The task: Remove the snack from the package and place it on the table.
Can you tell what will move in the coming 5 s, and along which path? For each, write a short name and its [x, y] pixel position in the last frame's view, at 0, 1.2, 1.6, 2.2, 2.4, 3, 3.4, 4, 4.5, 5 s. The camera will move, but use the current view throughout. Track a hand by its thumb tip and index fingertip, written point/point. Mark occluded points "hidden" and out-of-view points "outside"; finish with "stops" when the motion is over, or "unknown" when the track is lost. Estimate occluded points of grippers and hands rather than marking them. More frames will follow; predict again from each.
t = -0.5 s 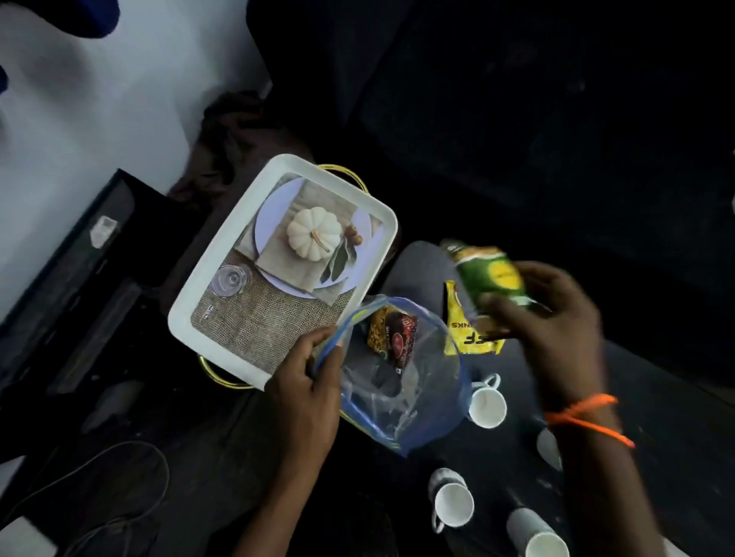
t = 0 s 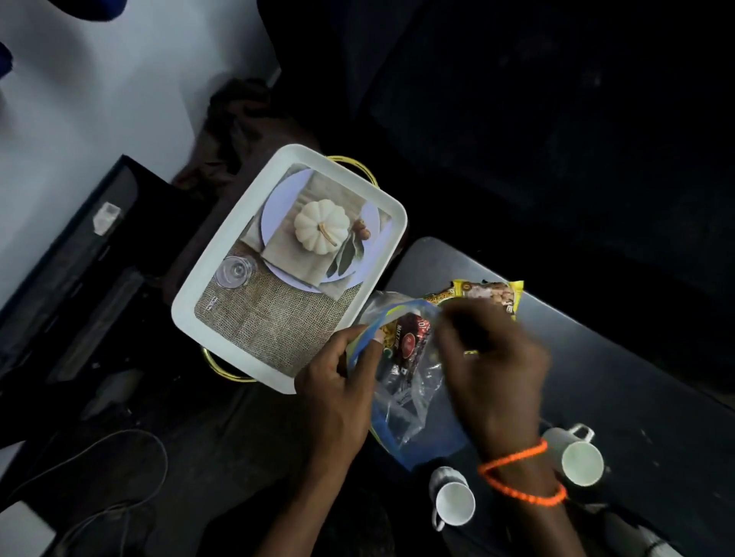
clear zip bag with blue seal: [411, 385] [323, 451] [352, 434] [528, 366] [555, 393] outside outside outside hidden hidden
maroon and orange snack mix packet: [407, 339] [408, 305] [396, 316] stops
left hand: [374, 336]/[375, 332] [275, 399]/[288, 393] [294, 377]/[309, 391] [526, 313]/[541, 336] [568, 365]/[576, 343] outside outside outside outside [487, 298]/[492, 293]
right hand: [447, 317]/[439, 312] [428, 335]/[418, 289] [414, 350]/[421, 321] [561, 350]/[569, 339] [595, 383]/[588, 376] outside outside outside outside [550, 329]/[560, 319]

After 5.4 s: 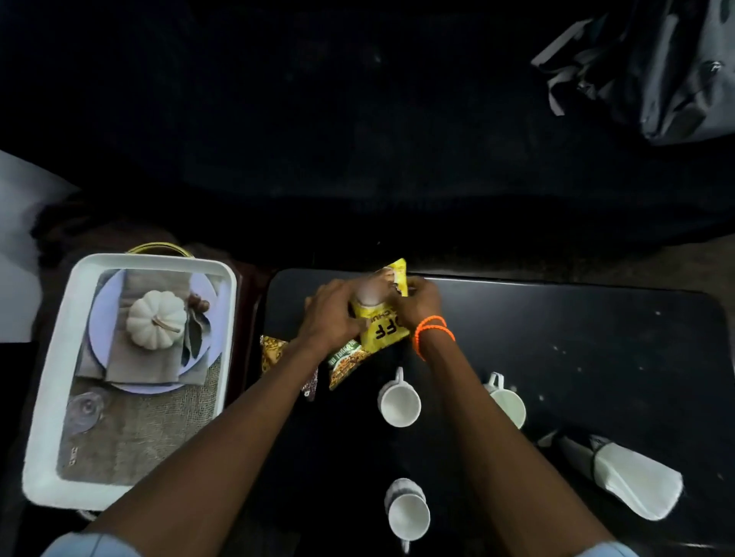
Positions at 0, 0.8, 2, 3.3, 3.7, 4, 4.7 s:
green snack packet: [343, 358] [343, 358] [364, 320] [353, 315] stops
yellow soya chunks packet: [381, 310] [448, 316] [445, 326] stops
maroon and orange snack mix packet: [284, 362] [284, 362] [284, 362] [291, 345] [414, 294] [538, 305] [527, 317]
left hand: [370, 323]/[363, 277] [422, 347]/[452, 285] [354, 330]/[347, 289] [279, 356]/[249, 345] [416, 315]/[375, 277] [537, 317]/[519, 274] [530, 338]/[532, 305]
right hand: [385, 295]/[392, 291] [474, 339]/[463, 283] [362, 320]/[388, 302] [292, 363]/[307, 344] [428, 323]/[445, 309] [545, 326]/[564, 318] [536, 353]/[543, 314]

